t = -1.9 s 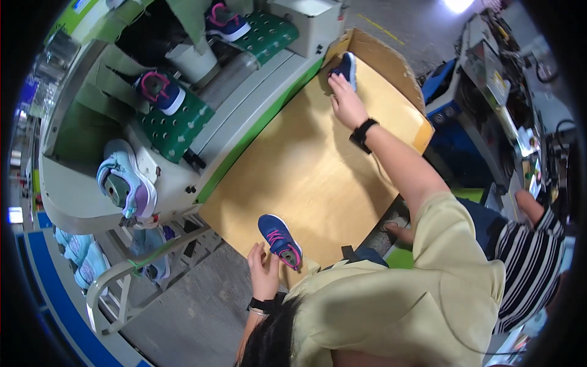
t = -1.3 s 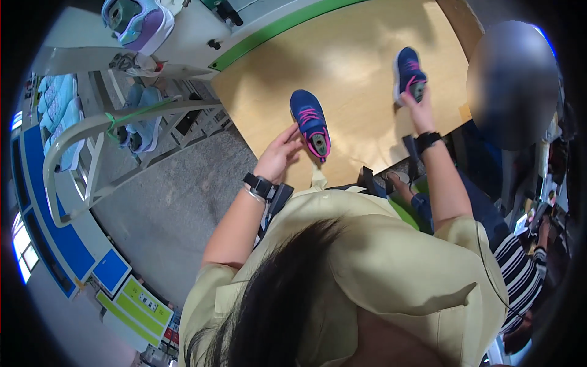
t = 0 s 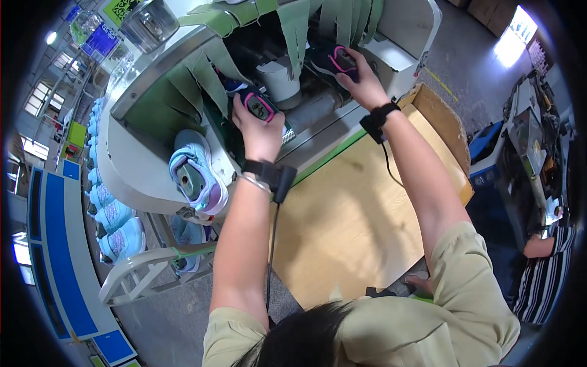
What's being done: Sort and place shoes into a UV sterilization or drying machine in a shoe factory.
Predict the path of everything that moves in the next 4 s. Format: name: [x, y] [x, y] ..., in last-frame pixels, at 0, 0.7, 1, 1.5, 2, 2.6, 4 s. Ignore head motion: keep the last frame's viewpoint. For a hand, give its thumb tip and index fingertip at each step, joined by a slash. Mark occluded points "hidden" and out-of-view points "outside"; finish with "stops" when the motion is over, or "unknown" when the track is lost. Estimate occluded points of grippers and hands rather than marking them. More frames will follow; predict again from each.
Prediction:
navy sneaker with pink laces: [251, 103] [226, 141] [226, 141] [226, 141] [226, 141] hidden hidden
navy sneaker with pink laces: [335, 61] [299, 118] [299, 118] [299, 118] [299, 118] hidden hidden
navy sneaker with pink laces: hidden [410, 198] [410, 198] [410, 198] [410, 198] [424, 136] [341, 203]
left hand: [278, 119]/[237, 95] [301, 322]/[295, 305] [304, 327]/[301, 310] [303, 325]/[300, 309] [307, 322]/[303, 306] [307, 297]/[301, 284] [352, 239]/[330, 206]
right hand: [338, 77]/[347, 48] [523, 232]/[523, 177] [438, 311]/[435, 282] [435, 304]/[429, 281] [336, 261]/[312, 233] [420, 121]/[419, 107] [421, 189]/[440, 177]

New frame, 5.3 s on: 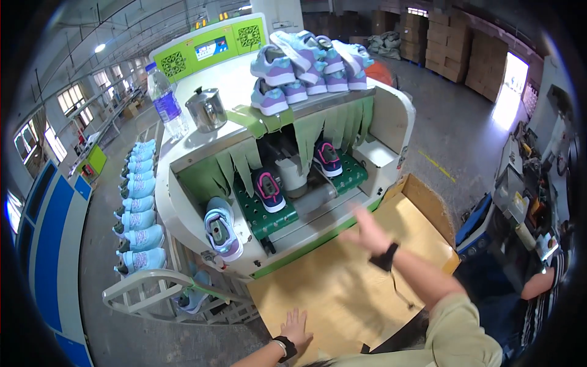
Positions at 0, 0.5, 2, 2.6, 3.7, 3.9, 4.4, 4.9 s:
light blue sneaker: [272, 66] [272, 66] [300, 322] [284, 327] [279, 323] stops
light blue sneaker: [294, 50] [298, 46] [325, 308] [299, 319] stops
left hand: [312, 334]/[304, 313] [278, 123]/[259, 69] [318, 342]/[297, 318] [302, 337]/[278, 323] [311, 330]/[284, 317] stops
right hand: [341, 236]/[348, 205] [295, 55]/[317, 30] [330, 329]/[336, 303] [313, 350]/[304, 323] [353, 45]/[363, 63] [343, 52]/[352, 69] [362, 52]/[358, 60] [362, 54]/[356, 55]

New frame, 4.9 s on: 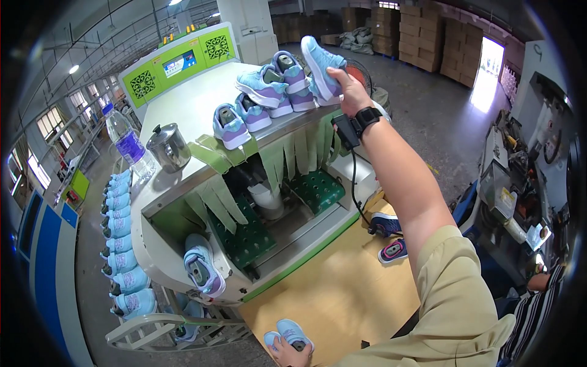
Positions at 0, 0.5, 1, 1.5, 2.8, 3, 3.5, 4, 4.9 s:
light blue sneaker: [273, 341] [272, 343] [273, 343] [272, 340] outside outside outside outside hidden
light blue sneaker: [293, 335] [292, 337] [293, 336] [293, 337] outside outside outside hidden hidden
pair of light blue sneakers: [323, 71] [322, 73] [334, 78] [385, 140] hidden hidden hidden hidden hidden
left hand: [308, 346]/[278, 337] [308, 347]/[276, 339] [309, 348]/[277, 340] [303, 350]/[279, 340] outside outside unknown
right hand: [329, 66]/[323, 67] [329, 71]/[337, 72] [339, 81]/[346, 74] [403, 162]/[396, 143] unknown

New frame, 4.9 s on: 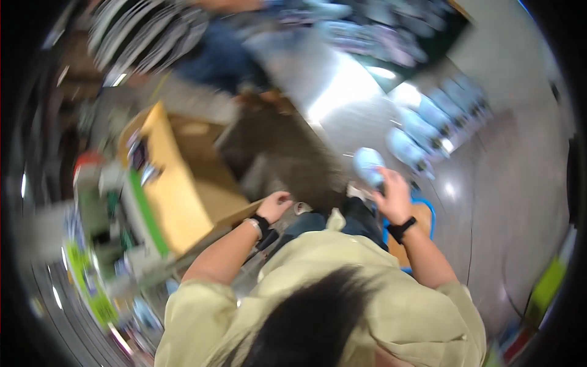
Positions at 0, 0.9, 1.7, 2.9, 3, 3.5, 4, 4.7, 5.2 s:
light blue sneaker: hidden [140, 181] [152, 203] [163, 206] [163, 206] [163, 206] [170, 215] [170, 216] [173, 221]
light blue sneaker: [150, 172] [150, 172] [139, 129] [164, 194] [166, 219] [158, 237] [175, 233] stops
light blue sneaker: hidden hidden hidden [106, 176] [106, 176] [135, 160] [157, 172] stops
left hand: [290, 203]/[287, 195] [209, 243]/[209, 240] [174, 199]/[172, 211] [182, 201]/[170, 197] [185, 227]/[172, 220] [172, 240]/[162, 238] [184, 213]/[180, 221] [180, 212]/[178, 222] [182, 217]/[183, 229]
right hand: [377, 191]/[381, 168] [183, 182]/[173, 171] [148, 134]/[140, 122] [196, 164]/[195, 163] [185, 162]/[184, 159] [149, 154]/[152, 145] [71, 221]/[64, 216] [77, 236]/[66, 225] [73, 232]/[63, 231]

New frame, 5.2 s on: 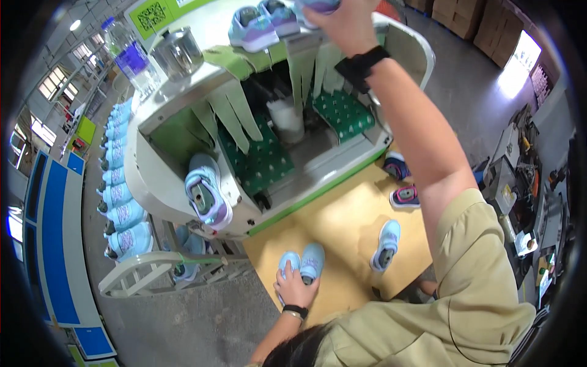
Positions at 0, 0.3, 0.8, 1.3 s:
light blue sneaker: [311, 262] [306, 255] [289, 253] [290, 246]
light blue sneaker: [288, 270] [289, 261] [289, 238] [270, 255]
pair of light blue sneakers: [316, 8] [375, 163] [339, 262] [348, 265]
left hand: [316, 281]/[297, 272] [312, 272]/[291, 264] [291, 244]/[276, 225] [325, 262]/[317, 249]
right hand: [312, 8]/outside [363, 213]/[425, 159] [331, 269]/[345, 257] [341, 278]/[351, 268]

